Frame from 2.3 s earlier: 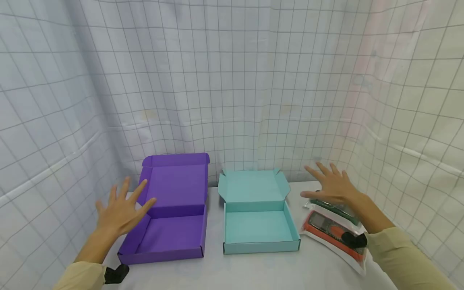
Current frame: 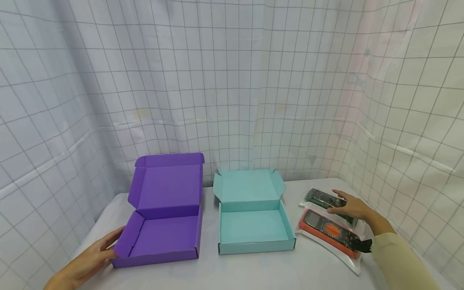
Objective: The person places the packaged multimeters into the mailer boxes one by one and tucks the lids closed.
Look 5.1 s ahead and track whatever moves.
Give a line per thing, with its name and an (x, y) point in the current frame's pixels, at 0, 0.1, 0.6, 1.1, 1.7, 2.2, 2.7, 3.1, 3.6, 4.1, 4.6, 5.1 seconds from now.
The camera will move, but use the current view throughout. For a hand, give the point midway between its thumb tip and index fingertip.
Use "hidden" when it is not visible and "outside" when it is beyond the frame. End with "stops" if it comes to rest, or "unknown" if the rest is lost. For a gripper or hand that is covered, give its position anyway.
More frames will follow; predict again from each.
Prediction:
green multimeter in plastic bag: (330, 205) (330, 205) (330, 205) (332, 203) (333, 193) (326, 187) (315, 185) (303, 183) (291, 183) (278, 185) (266, 187) (250, 190)
right hand: (323, 201) (323, 202) (328, 205) (328, 204) (331, 193) (323, 187) (311, 184) (299, 183) (288, 183) (274, 185) (262, 187) (246, 189)

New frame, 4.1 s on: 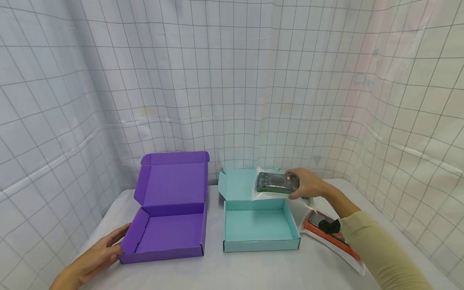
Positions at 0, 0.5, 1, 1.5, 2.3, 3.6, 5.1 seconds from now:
green multimeter in plastic bag: (283, 184) (270, 187) (254, 189) (233, 191) (205, 197) (168, 207) (164, 227)
right hand: (279, 184) (266, 186) (250, 188) (230, 189) (203, 195) (169, 205) (164, 226)

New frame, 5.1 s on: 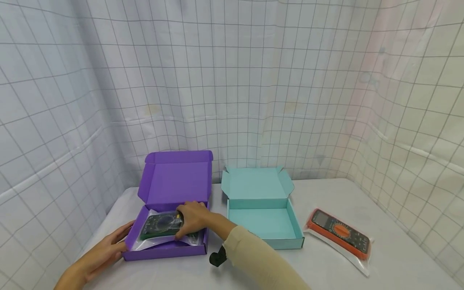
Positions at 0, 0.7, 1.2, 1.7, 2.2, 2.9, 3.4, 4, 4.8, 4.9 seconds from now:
left hand: (126, 231) (127, 232) (126, 233) (126, 218) (126, 194) (132, 181) (137, 187) (134, 191) (136, 198) (135, 199)
right hand: (168, 224) (167, 227) (168, 225) (175, 215) (187, 194) (205, 174) (200, 181) (197, 183) (195, 192) (195, 193)

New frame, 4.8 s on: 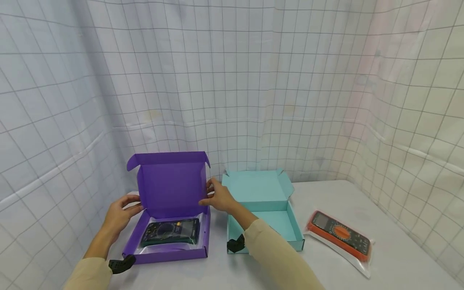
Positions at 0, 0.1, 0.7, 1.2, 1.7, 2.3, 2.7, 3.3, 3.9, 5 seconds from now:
purple mailer box: (171, 215) (171, 216) (170, 218) (169, 224) (168, 227) (167, 228) (167, 228) (167, 229) (167, 232) (167, 233)
left hand: (137, 202) (136, 203) (135, 202) (135, 211) (133, 215) (116, 204) (117, 203) (116, 205) (116, 208) (123, 219)
right hand: (195, 195) (195, 196) (195, 201) (194, 207) (195, 209) (198, 206) (198, 199) (196, 203) (197, 206) (197, 214)

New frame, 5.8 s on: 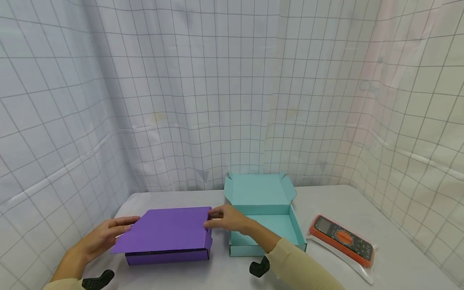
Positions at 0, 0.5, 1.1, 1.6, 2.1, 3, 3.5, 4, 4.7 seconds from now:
left hand: (128, 222) (130, 226) (132, 232) (131, 232) (128, 236) unknown
right hand: (199, 218) (198, 222) (197, 228) (194, 231) (182, 242) (182, 242) unknown

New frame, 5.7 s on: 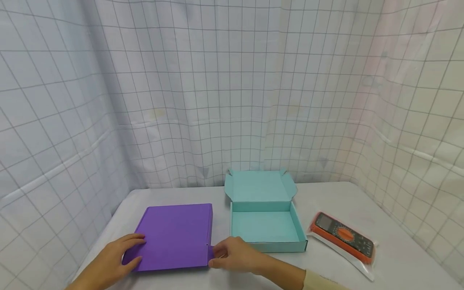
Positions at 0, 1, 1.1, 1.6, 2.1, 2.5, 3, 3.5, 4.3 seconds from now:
right hand: (203, 259) (197, 260) (197, 261) (199, 260) (199, 258) (200, 260) (198, 249) (192, 248) (194, 246)

